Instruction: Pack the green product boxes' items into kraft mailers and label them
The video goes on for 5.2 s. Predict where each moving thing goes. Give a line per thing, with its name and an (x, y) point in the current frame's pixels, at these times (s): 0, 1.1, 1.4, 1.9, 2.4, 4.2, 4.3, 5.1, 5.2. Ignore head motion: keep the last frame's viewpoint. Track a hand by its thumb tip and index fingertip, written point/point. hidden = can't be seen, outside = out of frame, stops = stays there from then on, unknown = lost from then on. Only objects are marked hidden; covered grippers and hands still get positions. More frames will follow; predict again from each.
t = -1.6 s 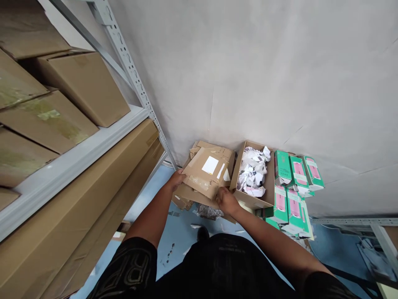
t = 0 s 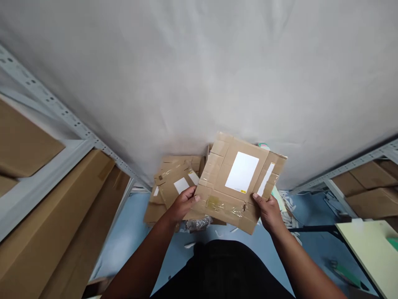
small kraft cardboard box: (239, 181) outside outside outside outside outside outside outside outside
left hand: (199, 197)/(204, 190) outside (383, 226)/(378, 217) outside outside outside outside outside outside
right hand: (254, 194)/(252, 187) outside outside outside outside outside outside outside outside

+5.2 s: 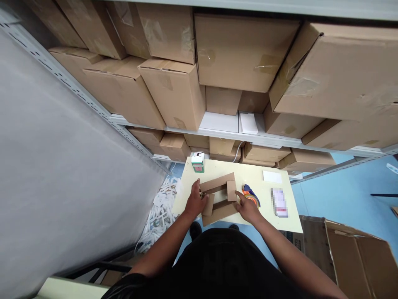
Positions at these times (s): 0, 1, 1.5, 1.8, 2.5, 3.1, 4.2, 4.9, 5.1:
blue and orange tape dispenser: (251, 196) (251, 196) (251, 196) (251, 196) (251, 196) (251, 196) (254, 198) (220, 194) (220, 194)
left hand: (206, 195)/(199, 179) (206, 191)/(208, 182) (207, 189)/(207, 186) (207, 183)/(205, 185) (208, 196)/(209, 192) (208, 196)/(202, 187) (214, 196)/(216, 193) (207, 186)/(215, 191) (208, 187)/(214, 191)
right hand: (237, 204)/(235, 192) (237, 216)/(232, 198) (234, 206)/(231, 198) (233, 202)/(233, 199) (233, 198)/(238, 200) (238, 195)/(241, 200) (258, 199)/(259, 198) (230, 200)/(225, 187) (229, 200)/(225, 188)

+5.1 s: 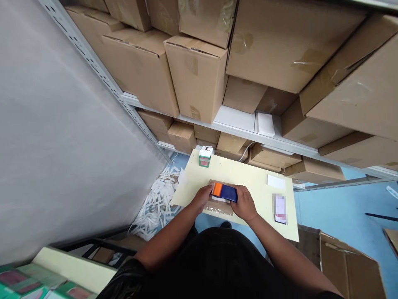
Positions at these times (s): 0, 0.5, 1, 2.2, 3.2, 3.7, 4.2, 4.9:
small kraft cardboard box: (220, 203) (220, 202) (221, 204) (222, 203) (229, 198) stops
blue and orange tape dispenser: (224, 192) (224, 192) (224, 192) (227, 193) (252, 200) (261, 203) (257, 221) (255, 208)
left hand: (214, 183)/(219, 188) (214, 185)/(216, 188) (215, 185)/(217, 190) (208, 195)/(210, 181) (222, 201)/(220, 183) (222, 201)/(220, 183) (222, 200)/(221, 182) (218, 190)/(215, 182)
right hand: (234, 200)/(231, 187) (233, 200)/(232, 187) (233, 200)/(232, 187) (236, 202)/(234, 188) (263, 209)/(258, 193) (272, 212)/(265, 196) (259, 218)/(258, 214) (260, 208)/(264, 205)

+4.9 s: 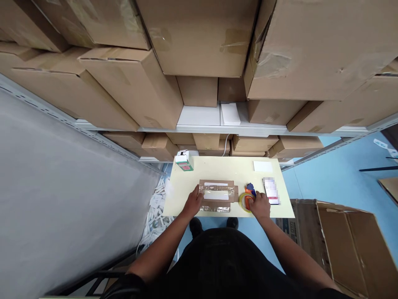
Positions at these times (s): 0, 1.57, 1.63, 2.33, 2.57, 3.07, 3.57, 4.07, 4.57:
small kraft cardboard box: (218, 194) (217, 193) (216, 196) (221, 202) (223, 203) (205, 243) outside outside outside
left hand: (203, 192)/(200, 184) (196, 195)/(198, 195) (198, 198)/(198, 197) (209, 214)/(201, 194) (216, 207)/(200, 197) (172, 286)/(177, 265) outside unknown

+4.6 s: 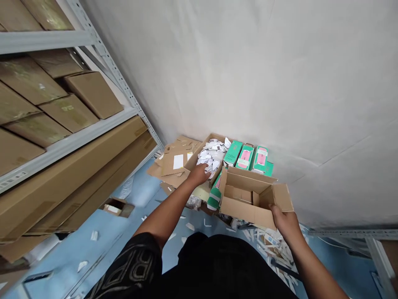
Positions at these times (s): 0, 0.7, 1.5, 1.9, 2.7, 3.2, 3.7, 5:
small kraft cardboard box: (251, 198) (240, 189) (238, 189) (246, 193) outside outside outside outside
wad of crumpled white paper: hidden (202, 158) (233, 181) (240, 183) outside outside outside hidden
left hand: (210, 173)/(208, 165) (202, 157)/(204, 155) (221, 173)/(229, 161) (224, 175)/(230, 167) outside outside outside unknown
right hand: (271, 204)/(268, 204) (253, 195)/(254, 198) (253, 194)/(252, 198) (262, 209)/(259, 213) outside outside outside unknown

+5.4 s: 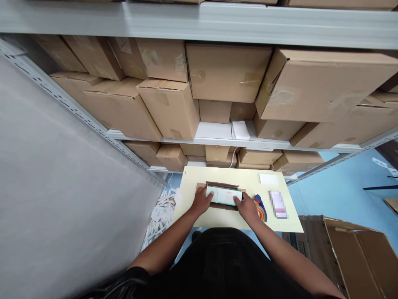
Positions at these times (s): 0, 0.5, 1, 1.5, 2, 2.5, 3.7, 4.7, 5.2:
small kraft cardboard box: (221, 198) (221, 198) (220, 199) (225, 206) (215, 247) hidden hidden hidden hidden
green and pink product box: (223, 196) (222, 195) (222, 200) (223, 200) (210, 219) outside outside outside outside
left hand: (212, 192)/(211, 188) (210, 196)/(207, 189) (206, 201)/(202, 194) (212, 210)/(206, 208) (198, 260)/(196, 253) outside unknown
right hand: (236, 196)/(238, 196) (234, 198)/(236, 196) (237, 203)/(238, 205) (239, 202)/(239, 203) (228, 219)/(224, 215) unknown

